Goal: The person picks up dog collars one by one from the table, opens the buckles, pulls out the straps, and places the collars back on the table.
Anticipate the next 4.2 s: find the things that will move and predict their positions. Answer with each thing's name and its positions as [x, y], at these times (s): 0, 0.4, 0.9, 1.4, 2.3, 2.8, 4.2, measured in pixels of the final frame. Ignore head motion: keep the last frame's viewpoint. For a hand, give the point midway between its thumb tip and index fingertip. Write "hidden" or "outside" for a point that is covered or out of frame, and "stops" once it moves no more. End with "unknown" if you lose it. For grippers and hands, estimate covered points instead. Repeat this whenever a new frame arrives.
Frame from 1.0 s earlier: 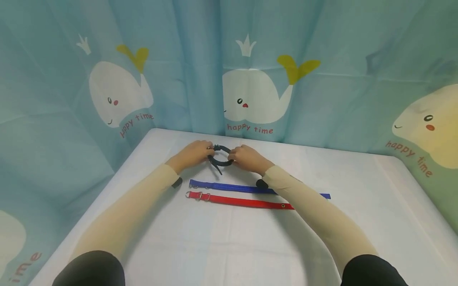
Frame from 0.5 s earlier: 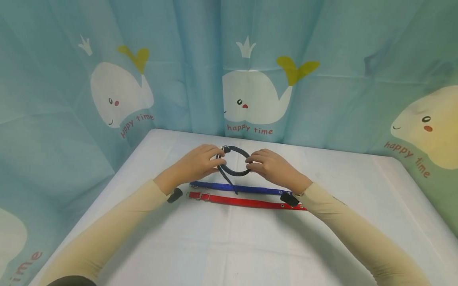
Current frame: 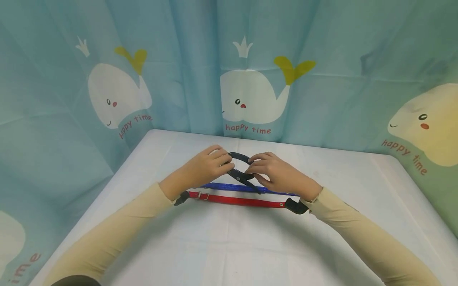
black dog collar: [240, 168] [239, 170] [245, 175] [247, 174] [246, 174] [246, 174] [243, 169]
left hand: [230, 169] [230, 170] [238, 175] [241, 175] [245, 174] [247, 173] [241, 168]

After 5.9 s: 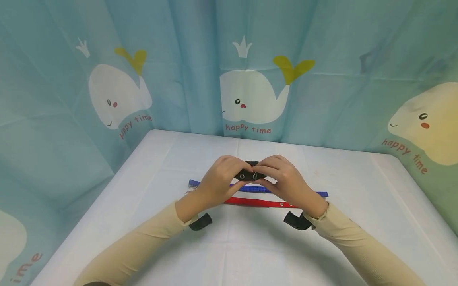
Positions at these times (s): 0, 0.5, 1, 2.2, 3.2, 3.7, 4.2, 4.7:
left hand: [249, 177] [248, 178] [247, 176] [247, 175] [249, 177] [251, 179] [250, 178] [238, 170]
right hand: [254, 178] [251, 179] [260, 174] [257, 175] [255, 173] [261, 172] [255, 182] [263, 177]

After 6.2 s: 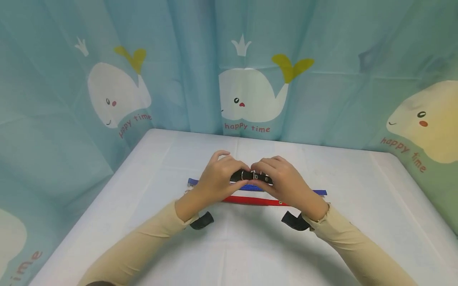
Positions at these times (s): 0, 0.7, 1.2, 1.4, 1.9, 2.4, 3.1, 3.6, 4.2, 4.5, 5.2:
right hand: [251, 179] [260, 172] [255, 175] [255, 176] [258, 173] [261, 172] [259, 173] [261, 174] [256, 177] [255, 177] [253, 180]

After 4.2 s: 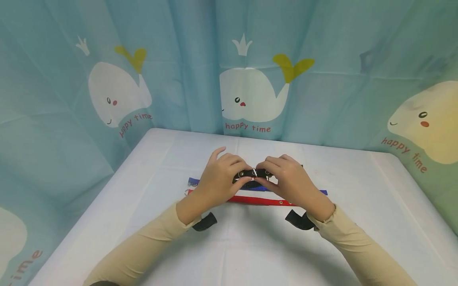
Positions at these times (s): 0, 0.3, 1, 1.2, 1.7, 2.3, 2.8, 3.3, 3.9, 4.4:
black dog collar: [251, 176] [251, 174] [248, 177] [249, 176] [250, 173] [252, 173] [251, 177] [255, 182] [257, 188] [271, 165]
left hand: [250, 175] [252, 174] [250, 177] [249, 177] [246, 174] [242, 175] [249, 175] [242, 180] [250, 175] [223, 158]
right hand: [256, 177] [256, 177] [254, 180] [253, 177] [260, 175] [261, 174] [258, 175] [260, 174] [257, 178] [286, 172]

